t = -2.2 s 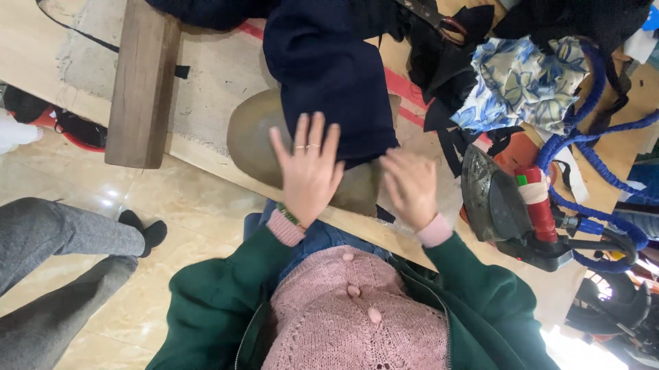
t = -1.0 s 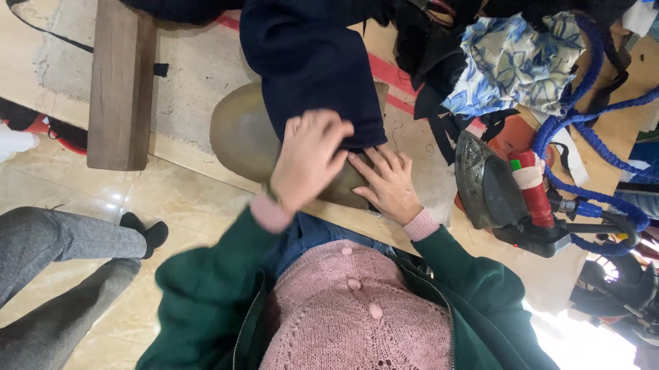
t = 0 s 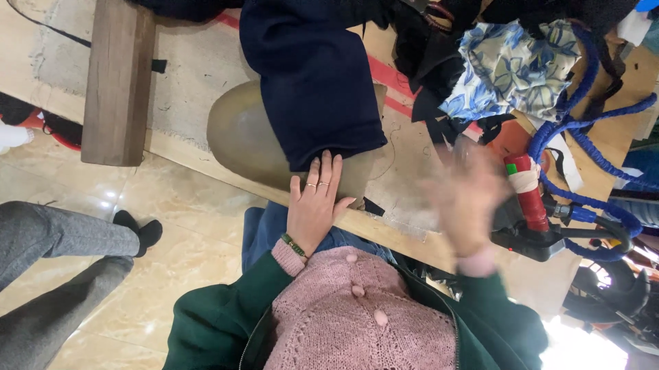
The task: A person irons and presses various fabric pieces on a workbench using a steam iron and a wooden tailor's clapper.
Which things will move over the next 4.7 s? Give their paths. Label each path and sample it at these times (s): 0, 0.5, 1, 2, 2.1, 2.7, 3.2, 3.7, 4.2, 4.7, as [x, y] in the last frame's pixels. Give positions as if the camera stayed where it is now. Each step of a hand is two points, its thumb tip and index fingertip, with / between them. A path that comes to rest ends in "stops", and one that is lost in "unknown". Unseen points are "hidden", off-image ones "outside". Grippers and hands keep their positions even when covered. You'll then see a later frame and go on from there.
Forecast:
steam iron with red handle: [513, 201] [493, 203] [406, 199] [481, 234] [492, 223] [527, 184] [478, 182] stops
blue and white floral cloth: [512, 70] [512, 70] [512, 70] [512, 70] [512, 70] [512, 70] [510, 67] [516, 66] [488, 79] [440, 100]
left hand: [356, 197]/[338, 157] [362, 189]/[351, 151] [360, 195]/[346, 157] [307, 172]/[294, 171] [334, 188]/[323, 178] [366, 198]/[363, 155] [365, 203]/[365, 175] [332, 178]/[325, 148] [326, 193]/[319, 160] [331, 192]/[321, 159]
right hand: [428, 182]/[443, 150] [500, 187]/[510, 187] [413, 193]/[435, 183] [501, 229]/[522, 230] [509, 212]/[525, 217] [524, 170]/[532, 185] [496, 64]/[521, 53] [598, 31]/[601, 30] unknown

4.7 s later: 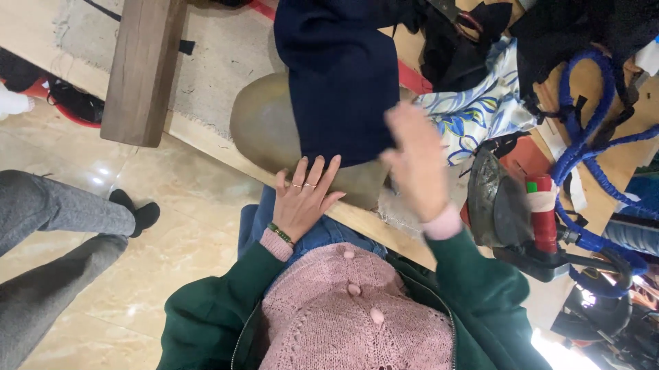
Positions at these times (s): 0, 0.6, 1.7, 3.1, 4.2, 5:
blue and white floral cloth: [476, 113] [476, 113] [482, 117] [430, 149] [516, 158] [455, 63]
left hand: [345, 194]/[339, 160] [342, 192]/[330, 151] [342, 197]/[336, 160] [354, 200]/[356, 198] [415, 105]/[422, 98] unknown
right hand: [385, 152]/[389, 117] [345, 183]/[341, 141] [442, 144]/[457, 127] [443, 240]/[456, 198] outside/[647, 133] unknown

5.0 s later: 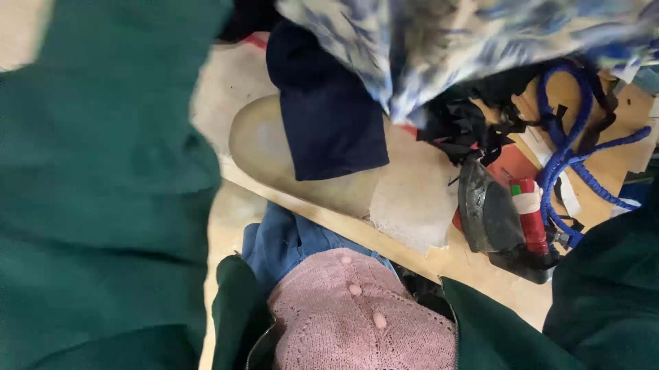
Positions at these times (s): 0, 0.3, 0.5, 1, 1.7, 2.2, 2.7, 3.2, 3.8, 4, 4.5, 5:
steam iron with red handle: [507, 216] [507, 216] [507, 216] [507, 216] [507, 216] [492, 206] [373, 180] [308, 151] [267, 145] [264, 146] [295, 151] [263, 132]
blue and white floral cloth: [429, 79] [410, 54] [335, 107] [320, 113] stops

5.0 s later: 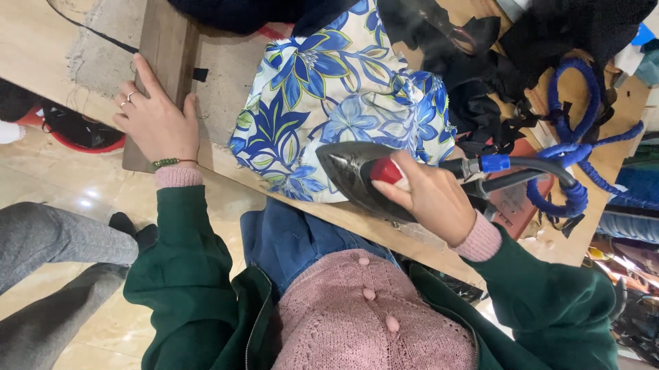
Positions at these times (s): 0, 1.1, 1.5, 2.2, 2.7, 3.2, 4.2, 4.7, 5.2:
steam iron with red handle: [381, 182] [387, 190] [382, 154] [391, 162] [409, 175] [404, 198] [537, 213] stops
wooden tailor's clapper: [163, 82] [163, 82] [163, 82] [163, 82] [163, 82] [167, 84] [384, 161] [382, 156] [214, 96]
left hand: [190, 94]/[134, 57] [190, 93]/[134, 56] [188, 93]/[133, 56] [190, 93]/[135, 56] [189, 93]/[134, 57] [189, 93]/[134, 57] [385, 182]/[415, 142] [385, 179]/[411, 139] [239, 124]/[212, 73]
right hand: [380, 185]/[398, 166] [385, 200]/[402, 175] [378, 157]/[399, 130] [388, 165]/[404, 143] [403, 177]/[422, 153] [397, 207]/[417, 184] [549, 182]/[556, 186] [527, 142]/[543, 120] [406, 94]/[411, 92]

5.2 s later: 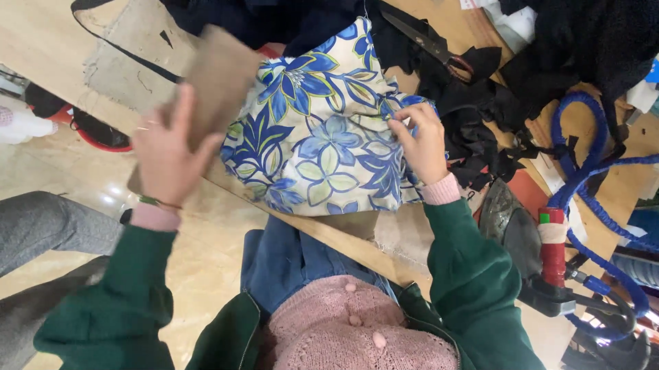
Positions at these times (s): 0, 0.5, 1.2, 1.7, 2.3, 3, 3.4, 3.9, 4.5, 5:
navy blue trousers: [317, 21] [317, 21] [317, 21] [317, 21] [338, 104] [342, 119] [305, 104] [327, 124] [331, 121] [356, 113]
blue and white floral cloth: [327, 132] [431, 67] [422, 83] stops
wooden tailor's clapper: [198, 111] [152, 100] stops
left hand: [223, 139]/[197, 91] [179, 113]/[145, 70] [333, 215]/[338, 184] [303, 153]/[296, 151] [326, 114]/[314, 85] [322, 134]/[331, 129] [274, 125]/[240, 108] [293, 142]/[280, 132] [303, 145]/[286, 135] [349, 188]/[352, 130]
right hand: [390, 122]/[395, 120] [503, 119]/[509, 108] [379, 189]/[394, 170] [390, 180]/[411, 167] [335, 127]/[340, 126] [406, 107]/[397, 109] [373, 136]/[373, 133] [401, 141]/[397, 138] [382, 133]/[388, 140] [428, 124]/[443, 99]

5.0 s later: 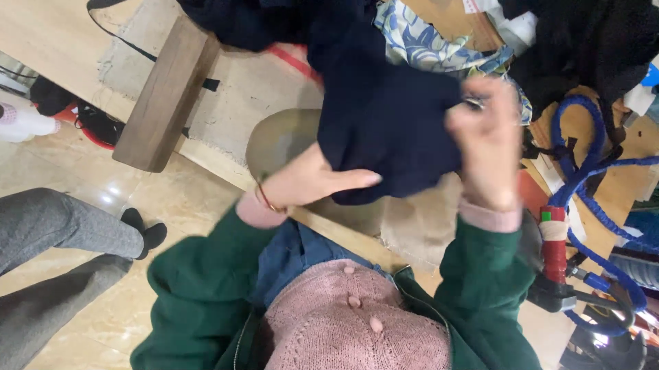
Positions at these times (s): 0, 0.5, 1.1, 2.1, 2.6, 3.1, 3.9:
navy blue trousers: [376, 105] [355, 85] [359, 97] stops
left hand: [373, 175]/[375, 120] [332, 149]/[320, 113] [346, 179]/[352, 159] [345, 201]/[357, 172] [352, 204]/[360, 178] [350, 217]/[354, 191] [370, 134]/[368, 125]
right hand: [448, 114]/[462, 91] [402, 128]/[400, 131] [391, 165]/[394, 154] [364, 191]/[367, 165] [370, 191]/[369, 170] [373, 192]/[373, 173] [370, 180]/[368, 170]

